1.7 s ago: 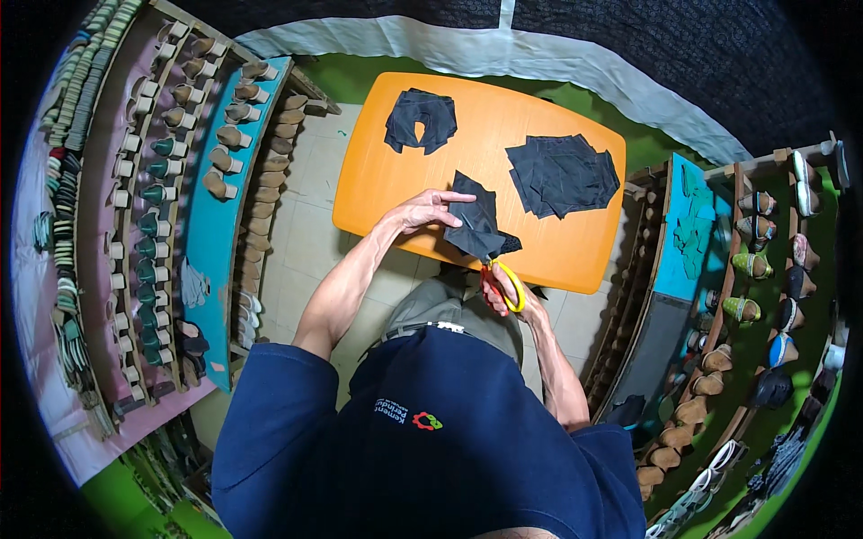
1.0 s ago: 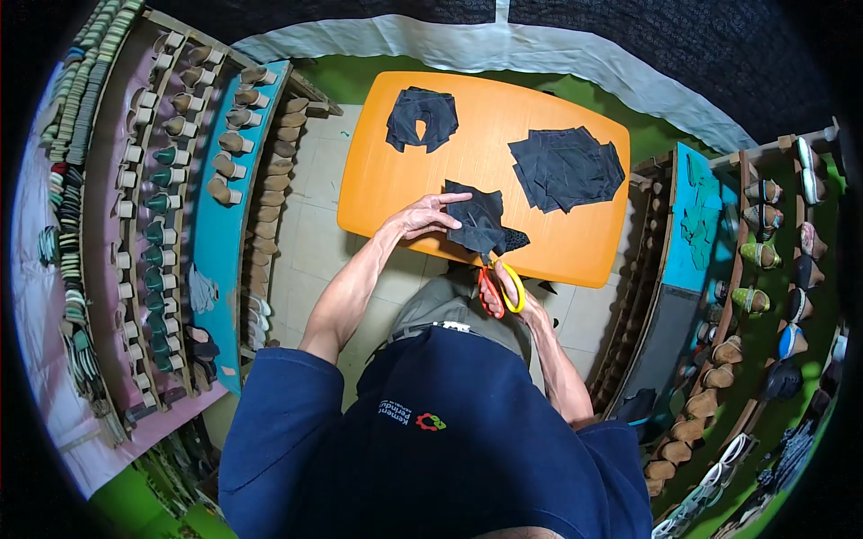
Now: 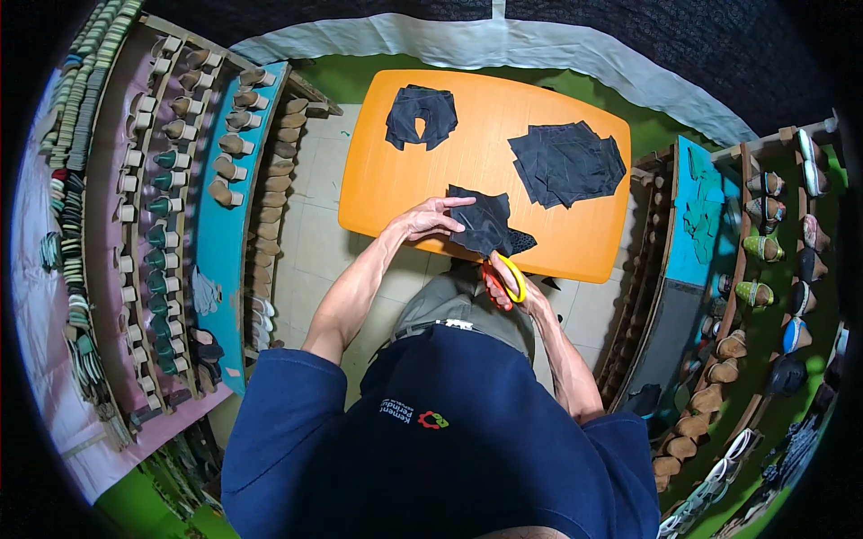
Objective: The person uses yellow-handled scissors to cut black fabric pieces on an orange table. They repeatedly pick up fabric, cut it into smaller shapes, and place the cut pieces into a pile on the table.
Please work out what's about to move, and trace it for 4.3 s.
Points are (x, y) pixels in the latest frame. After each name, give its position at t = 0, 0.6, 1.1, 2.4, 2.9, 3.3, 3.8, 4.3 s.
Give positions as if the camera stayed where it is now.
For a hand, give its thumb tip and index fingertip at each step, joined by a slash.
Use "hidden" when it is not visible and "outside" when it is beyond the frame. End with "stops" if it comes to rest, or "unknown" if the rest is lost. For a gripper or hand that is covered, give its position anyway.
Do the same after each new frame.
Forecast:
right hand: (492, 253)/(492, 283) (495, 255)/(495, 283) (496, 254)/(495, 279) (493, 251)/(495, 276) (501, 263)/(500, 282) (503, 268)/(506, 289) (499, 262)/(496, 282) (506, 258)/(500, 280)

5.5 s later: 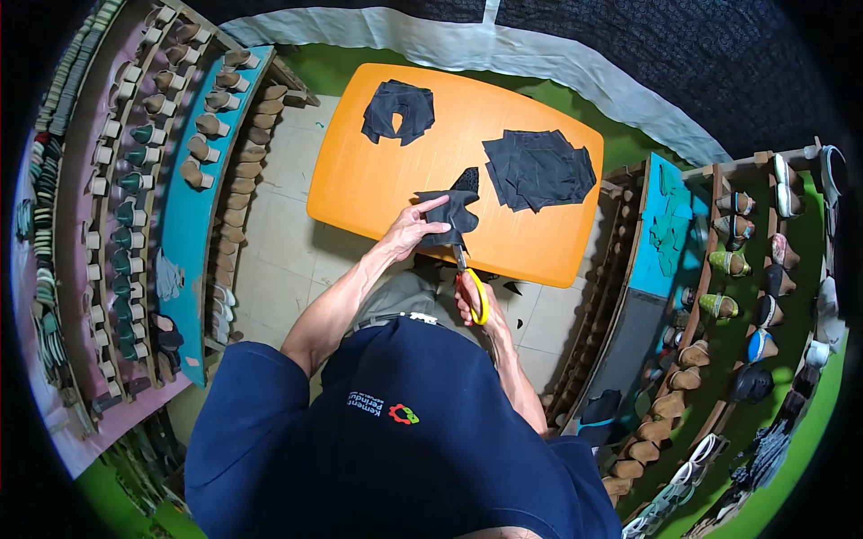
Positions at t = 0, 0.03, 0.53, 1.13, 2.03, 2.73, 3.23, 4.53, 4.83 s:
yellow-handled scissors: (465, 274) (466, 274) (468, 275) (470, 287) (471, 282) (468, 267) (463, 271) (462, 226) (493, 209)
left hand: (449, 229)/(451, 199) (449, 230)/(451, 199) (453, 238)/(455, 207) (458, 250)/(458, 222) (458, 254)/(455, 223) (457, 249)/(454, 221) (450, 224)/(451, 197) (444, 225)/(437, 187) (428, 221)/(443, 171)
right hand: (465, 272)/(461, 298) (464, 272)/(460, 298) (468, 273)/(460, 298) (466, 288)/(465, 312) (463, 282)/(465, 306) (461, 263)/(459, 290) (467, 274)/(453, 301) (459, 223)/(449, 253) (458, 217)/(469, 224)

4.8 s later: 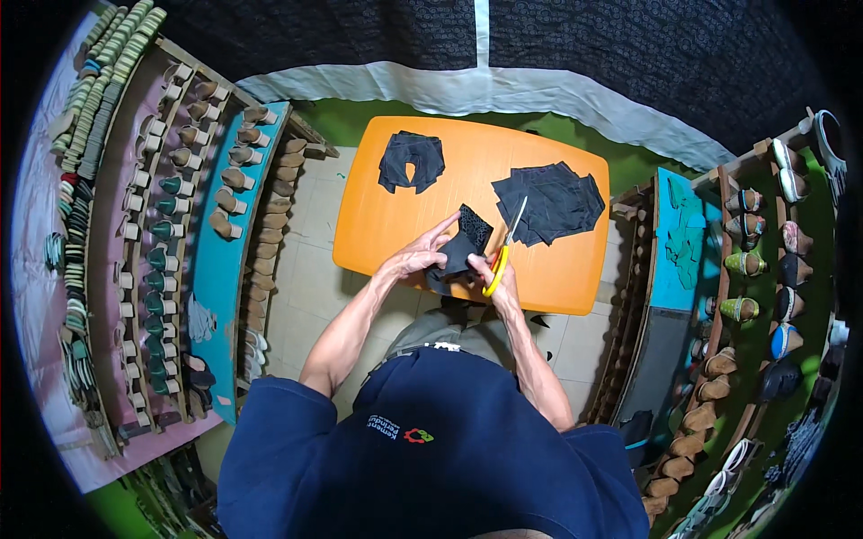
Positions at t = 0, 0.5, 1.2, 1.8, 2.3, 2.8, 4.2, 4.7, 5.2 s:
yellow-handled scissors: (506, 247) (513, 226) (477, 282) (461, 266) (464, 266) (466, 267) (451, 260) (458, 282) (456, 271)
black fabric piece: (458, 251) (474, 231) (454, 209) (445, 226) (443, 224) (440, 219) (416, 223) (415, 223) (421, 220)
left hand: (445, 263)/(456, 215) (453, 248)/(460, 232) (453, 207)/(447, 186) (444, 226)/(434, 205) (443, 225)/(437, 203) (440, 223)/(437, 201) (433, 228)/(424, 210) (426, 232)/(423, 209) (431, 235)/(430, 207)
right hand: (473, 256)/(484, 263) (477, 244)/(494, 238) (469, 287)/(463, 296) (453, 267)/(451, 287) (455, 270)/(459, 291) (459, 273)/(468, 294) (443, 262)/(450, 287) (448, 288)/(454, 304) (444, 285)/(458, 296)

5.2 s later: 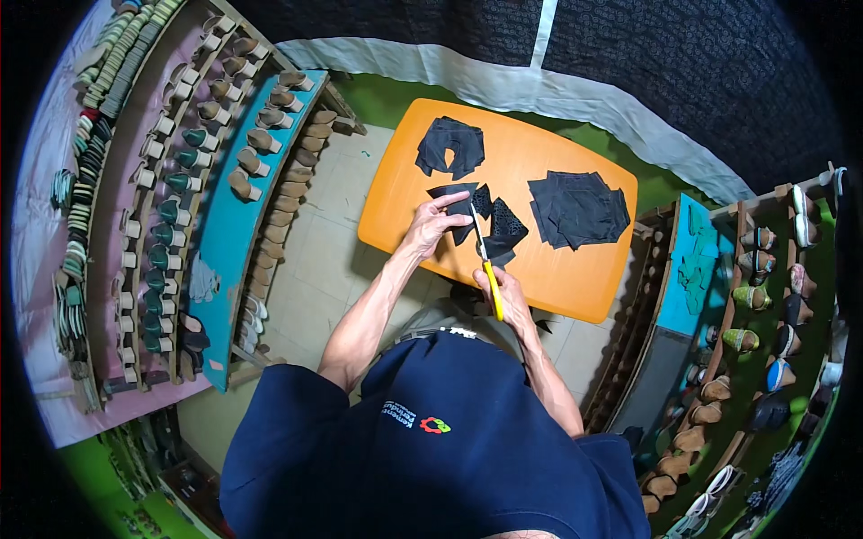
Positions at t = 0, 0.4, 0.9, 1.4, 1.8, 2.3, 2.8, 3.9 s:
black fabric piece: (458, 206) (453, 205) (460, 211) (461, 208) (469, 217) (471, 218) (451, 244) (462, 205)
left hand: (467, 223)/(468, 195) (465, 221)/(465, 194) (472, 222)/(469, 193) (473, 221)/(468, 189) (479, 229)/(475, 196) (481, 232)/(475, 198) (461, 234)/(461, 220) (470, 211)/(474, 181)
right hand: (473, 274)/(483, 287) (474, 274)/(482, 286) (469, 270)/(481, 286) (474, 266)/(480, 283) (475, 262)/(484, 278) (476, 262)/(492, 281) (490, 266)/(495, 289) (483, 285)/(487, 299)

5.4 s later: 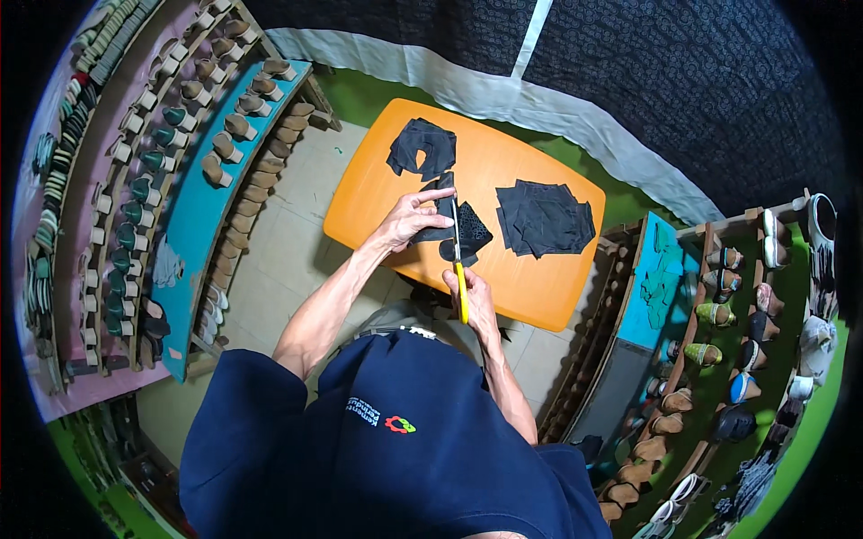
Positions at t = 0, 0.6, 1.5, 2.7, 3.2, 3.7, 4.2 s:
yellow-handled scissors: (458, 263) (459, 263) (462, 258) (455, 247) (476, 248) (472, 238) (457, 236)
black fabric piece: (438, 206) (433, 194) (438, 199) (430, 211) (428, 226) (421, 240) (418, 257)
left hand: (447, 226)/(453, 194) (443, 211)/(446, 184) (448, 213)/(449, 187) (442, 228)/(441, 197) (439, 238)/(440, 216) (433, 244)/(415, 212) (426, 264)/(428, 246)
right hand: (443, 273)/(453, 289) (445, 272)/(454, 287) (447, 266)/(455, 282) (441, 254)/(451, 273) (436, 262)/(457, 253) (439, 249)/(457, 246) (434, 257)/(452, 246)

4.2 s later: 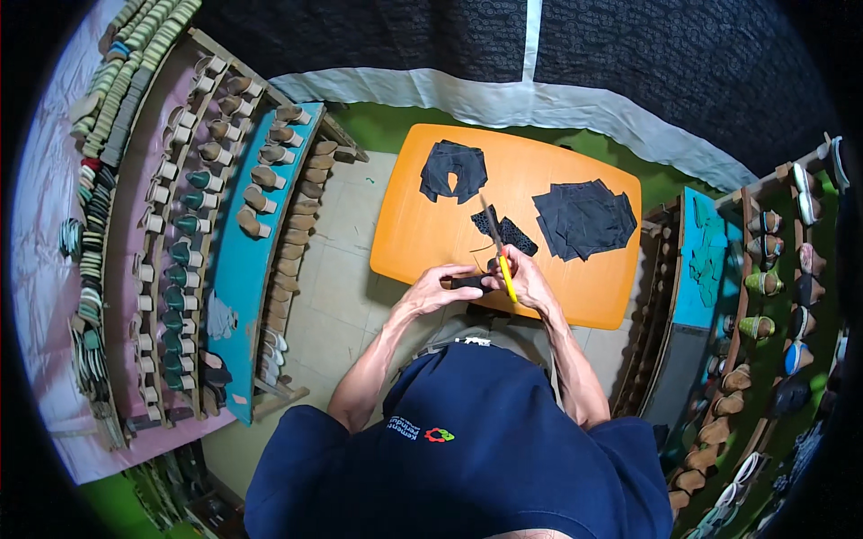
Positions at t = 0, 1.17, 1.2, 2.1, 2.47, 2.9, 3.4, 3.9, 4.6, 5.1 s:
yellow-handled scissors: (502, 255) (559, 276) (558, 276) (585, 280) (542, 265) (542, 299) (518, 309) (541, 303) (505, 268) (510, 267)
black fabric piece: (467, 282) (476, 177) stops
black fabric piece with patterned underside: (516, 237) (516, 237) (516, 237) (548, 281) (525, 281) (493, 247) (487, 239) (506, 212) (482, 219) (482, 220)
left hand: (476, 289)/(475, 269) (470, 197)/(461, 182) (483, 215)/(477, 197) (510, 290)/(508, 284) (516, 253)/(526, 273) (459, 241)/(448, 224) (492, 268)/(493, 258) (510, 218)/(504, 201) (500, 226)/(479, 200) (499, 227)/(481, 201)
right hand: (482, 280)/(498, 265) (543, 289)/(550, 287) (543, 289)/(549, 288) (559, 291)/(569, 294) (523, 278)/(530, 272) (527, 309)/(538, 320) (511, 317)/(525, 333) (526, 314)/(535, 322) (496, 272)/(490, 284) (503, 270)/(497, 291)

